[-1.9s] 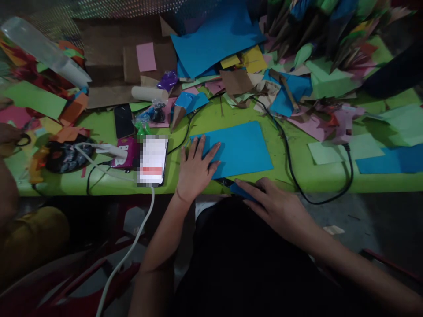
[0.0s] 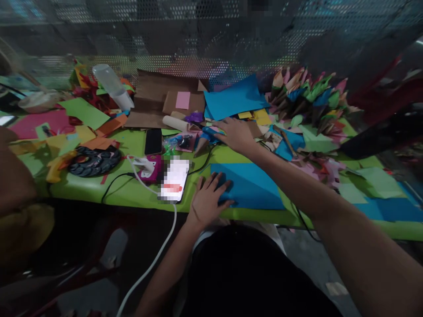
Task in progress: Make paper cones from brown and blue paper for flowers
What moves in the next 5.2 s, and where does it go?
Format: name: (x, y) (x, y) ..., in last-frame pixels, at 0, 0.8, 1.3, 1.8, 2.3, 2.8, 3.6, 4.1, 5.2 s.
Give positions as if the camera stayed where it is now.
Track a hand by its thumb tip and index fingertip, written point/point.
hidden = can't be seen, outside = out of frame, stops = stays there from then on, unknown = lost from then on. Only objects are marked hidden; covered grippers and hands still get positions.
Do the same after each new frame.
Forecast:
blue paper sheet: (245, 186) (244, 182) (242, 144) (228, 105) (225, 112) stops
blue paper sheet: hidden hidden (247, 176) (247, 176) (244, 175) (239, 193) (240, 201) (240, 189) (238, 190)
left hand: (232, 201)/(230, 182) (230, 199)/(226, 177) (230, 199)/(226, 179) (228, 200)/(226, 181) (226, 195)/(230, 185) (248, 221)/(248, 193) (236, 221)/(247, 205) (239, 198)/(233, 202) (235, 201)/(238, 188)
right hand: (215, 135)/(213, 126) (249, 169)/(251, 163) (265, 127)/(265, 136) (246, 97)/(252, 91) (255, 196)/(245, 181) (260, 230)/(250, 199) (276, 222)/(267, 196) (280, 199)/(270, 188) (272, 215)/(263, 201)

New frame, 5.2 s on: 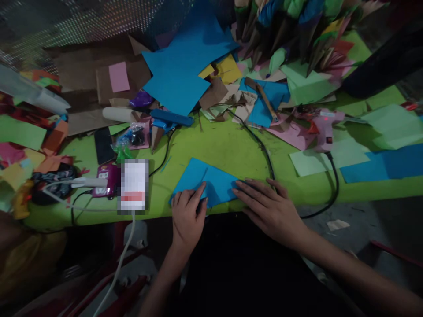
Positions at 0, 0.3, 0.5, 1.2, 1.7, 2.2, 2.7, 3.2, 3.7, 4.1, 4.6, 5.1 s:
blue paper sheet: (206, 184) (206, 183) (207, 183) (210, 183) (209, 182) (208, 184) (208, 183) (206, 184) (206, 183) (206, 184) (202, 175) (204, 174)
left hand: (203, 198)/(206, 182) (203, 197)/(206, 181) (204, 197)/(206, 181) (203, 197)/(206, 180) (203, 196)/(206, 180) (202, 198)/(205, 182) (204, 197)/(206, 181) (225, 217)/(226, 198) (223, 217)/(225, 201) (209, 223)/(210, 205) (202, 217)/(201, 197) (202, 215)/(201, 195)
right hand: (244, 205)/(233, 192) (246, 210)/(234, 195) (247, 213)/(234, 198) (245, 219)/(233, 202) (246, 218)/(232, 200) (247, 216)/(233, 200) (248, 214)/(232, 199) (247, 213)/(232, 199) (238, 222)/(222, 205) (255, 211)/(243, 196) (246, 207)/(235, 184) (233, 229)/(214, 222)

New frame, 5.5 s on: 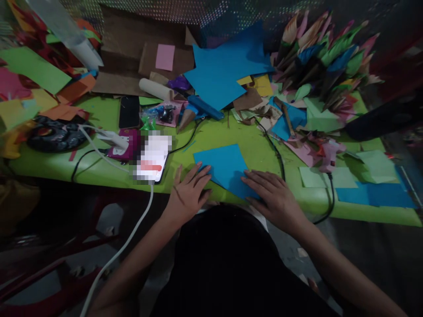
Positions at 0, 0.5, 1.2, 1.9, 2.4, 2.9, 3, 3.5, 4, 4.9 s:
blue paper sheet: (228, 169) (227, 169) (238, 153) (243, 131) (246, 138) (249, 146) (248, 147) (246, 162) (247, 150) (240, 180)
left hand: (209, 190)/(213, 178) (208, 166)/(198, 155) (219, 149)/(198, 120) (219, 126)/(213, 131) (221, 131)/(219, 131) (210, 131)/(214, 132) (212, 128)/(214, 131) (232, 135)/(241, 117) (233, 166)/(240, 146) (220, 197)/(233, 184)
right hand: (247, 198)/(238, 179) (240, 195)/(232, 176) (258, 172)/(264, 139) (255, 126)/(251, 124) (255, 129)/(252, 124) (260, 133)/(261, 130) (261, 134)/(260, 132) (247, 142)/(242, 136) (254, 161)/(255, 165) (280, 190)/(257, 178)

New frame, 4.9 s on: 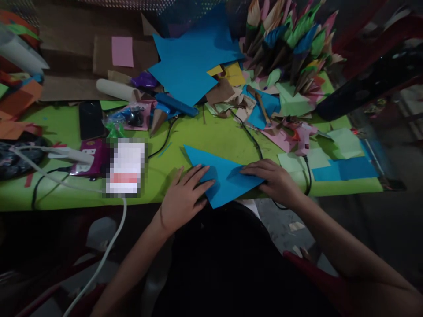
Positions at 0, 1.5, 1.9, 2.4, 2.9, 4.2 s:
blue paper sheet: (223, 177) (213, 169) (211, 164) stops
left hand: (205, 198)/(216, 183) (201, 205)/(205, 193) (231, 202)/(230, 178) (234, 204)/(229, 177) (218, 202)/(221, 179) (219, 187)/(217, 180)
right hand: (262, 181)/(238, 173) (236, 168)/(242, 171) (236, 167)/(242, 172) (254, 156)/(248, 149) (245, 188)/(232, 177) (182, 120)/(176, 106)

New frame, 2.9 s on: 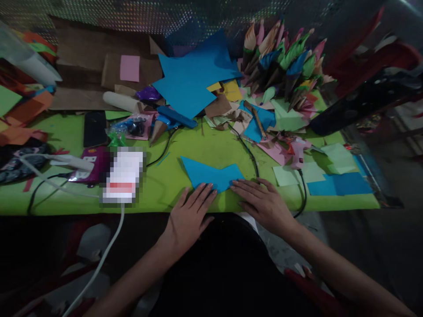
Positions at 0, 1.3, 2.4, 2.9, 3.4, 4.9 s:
blue utility knife: (177, 116) (173, 120) (266, 188) (267, 192) (267, 194) (252, 203)
blue paper sheet: (211, 176) (209, 175) (206, 170) stops
left hand: (213, 213)/(217, 190) (215, 198)/(214, 190) (212, 181)/(210, 179) (209, 173)/(210, 167) (214, 190)/(224, 178) (203, 185)/(216, 174)
right hand: (241, 199)/(228, 188) (182, 130)/(177, 117) (281, 195)/(261, 181) (281, 196)/(260, 184) (280, 199)/(259, 186) (262, 208)/(249, 194)

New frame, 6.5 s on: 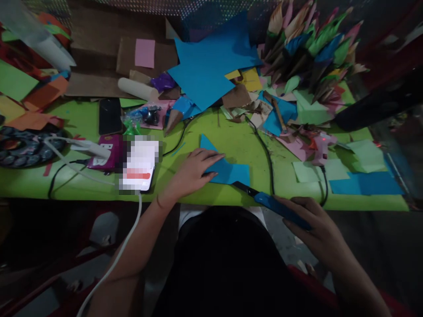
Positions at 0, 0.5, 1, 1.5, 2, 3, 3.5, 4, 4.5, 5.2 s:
blue utility knife: (278, 207) (287, 211) (293, 203) (288, 200) (289, 198) (256, 203) (251, 203) (244, 204) (236, 202) (248, 138)
left hand: (216, 173)/(225, 157) (218, 174)/(220, 162) (221, 178)/(223, 162) (221, 180)/(222, 161) (221, 180)/(223, 162) (218, 169)/(222, 163) stops
right hand: (285, 216)/(273, 199) (295, 221)/(284, 202) (299, 214)/(292, 193) (295, 210)/(288, 190) (296, 208)/(290, 188) (267, 212)/(255, 193) (260, 212)/(249, 194) (254, 212)/(241, 195) (247, 210)/(233, 194) (255, 149)/(246, 132)

